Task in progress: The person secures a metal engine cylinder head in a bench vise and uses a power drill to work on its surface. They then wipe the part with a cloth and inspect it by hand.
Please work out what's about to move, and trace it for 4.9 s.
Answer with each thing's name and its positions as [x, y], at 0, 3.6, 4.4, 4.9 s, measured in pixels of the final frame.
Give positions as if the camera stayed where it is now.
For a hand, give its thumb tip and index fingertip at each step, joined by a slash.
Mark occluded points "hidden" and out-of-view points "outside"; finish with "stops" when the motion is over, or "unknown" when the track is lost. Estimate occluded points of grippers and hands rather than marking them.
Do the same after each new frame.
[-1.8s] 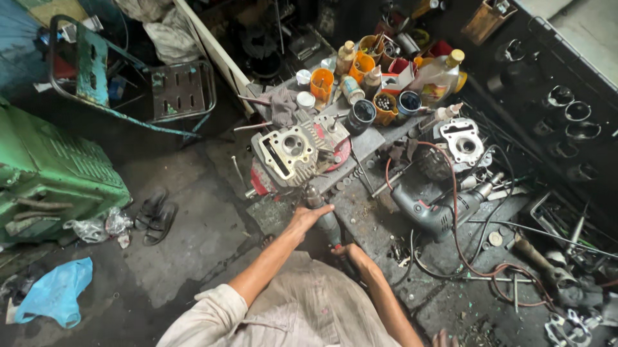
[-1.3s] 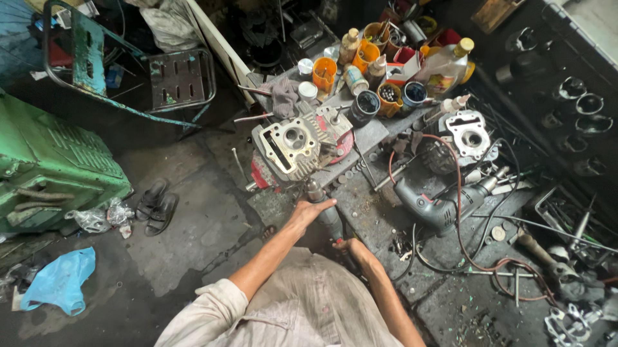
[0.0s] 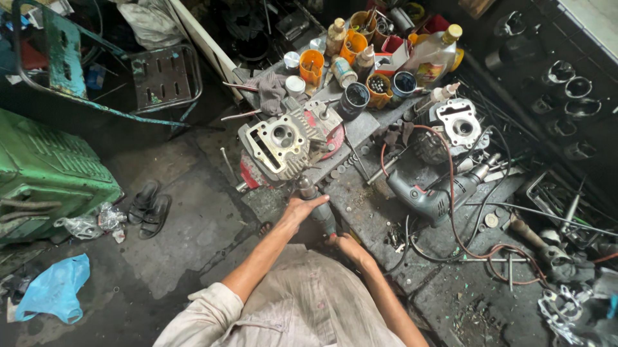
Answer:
dark gray power drill with red trigger: [320, 209] [299, 201] [315, 207] [320, 204]
left hand: [326, 198]/[319, 192] [317, 174]/[311, 170] [320, 195]/[314, 195] [325, 191]/[320, 189]
right hand: [324, 238]/[325, 237] [297, 210]/[301, 216] [325, 227]/[332, 229] [331, 227]/[342, 228]

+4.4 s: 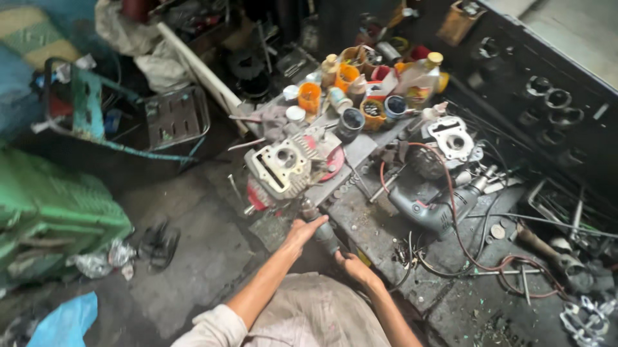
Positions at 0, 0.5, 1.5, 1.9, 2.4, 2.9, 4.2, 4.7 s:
left hand: [325, 218]/[319, 219] [330, 214]/[326, 212] [334, 214]/[327, 210] [335, 214]/[328, 211] [335, 216]/[330, 215] [335, 217]/[328, 212] [334, 215]/[325, 209] [335, 215]/[323, 206]
right hand: [333, 250]/[341, 252] [339, 250]/[350, 251] [342, 252]/[349, 255] [343, 253]/[350, 255] stops

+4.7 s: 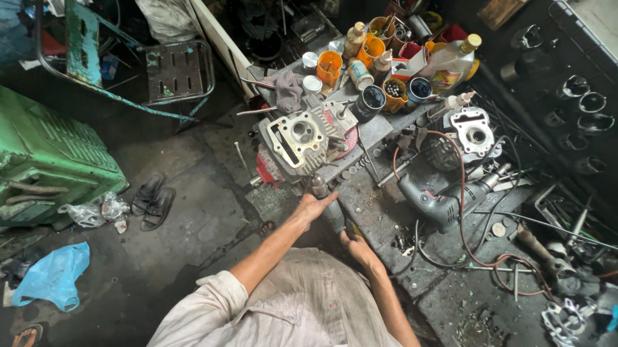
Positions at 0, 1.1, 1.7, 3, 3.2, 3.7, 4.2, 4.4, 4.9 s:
left hand: [337, 194]/[325, 184] [336, 196]/[325, 187] [337, 196]/[325, 187] [336, 196]/[326, 187] [337, 197]/[327, 188] [336, 198]/[329, 191] [336, 198]/[331, 192] stops

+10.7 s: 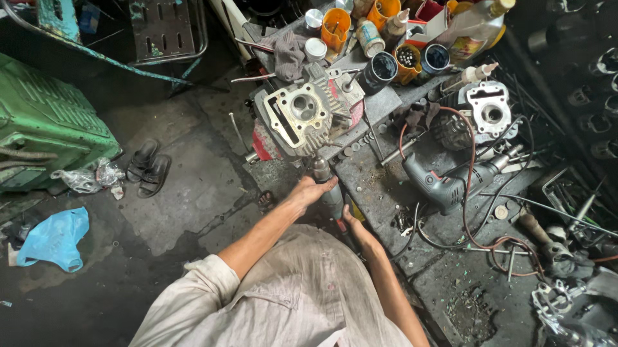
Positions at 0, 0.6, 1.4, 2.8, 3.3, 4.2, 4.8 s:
dark gray power drill with red trigger: [330, 193] [329, 191] [320, 193] [325, 189] [322, 193] [388, 227] [489, 238]
left hand: [337, 180]/[333, 178] [335, 179]/[329, 174] [324, 180]/[318, 168] [330, 176]/[314, 156] [323, 179]/[310, 157] [342, 216]/[349, 206] [317, 215]/[318, 208]
right hand: [344, 204]/[332, 217] [338, 212]/[338, 215] [328, 216]/[336, 215] [336, 214]/[341, 214] [333, 217]/[344, 216] [350, 253]/[364, 245] [468, 248]/[461, 253]

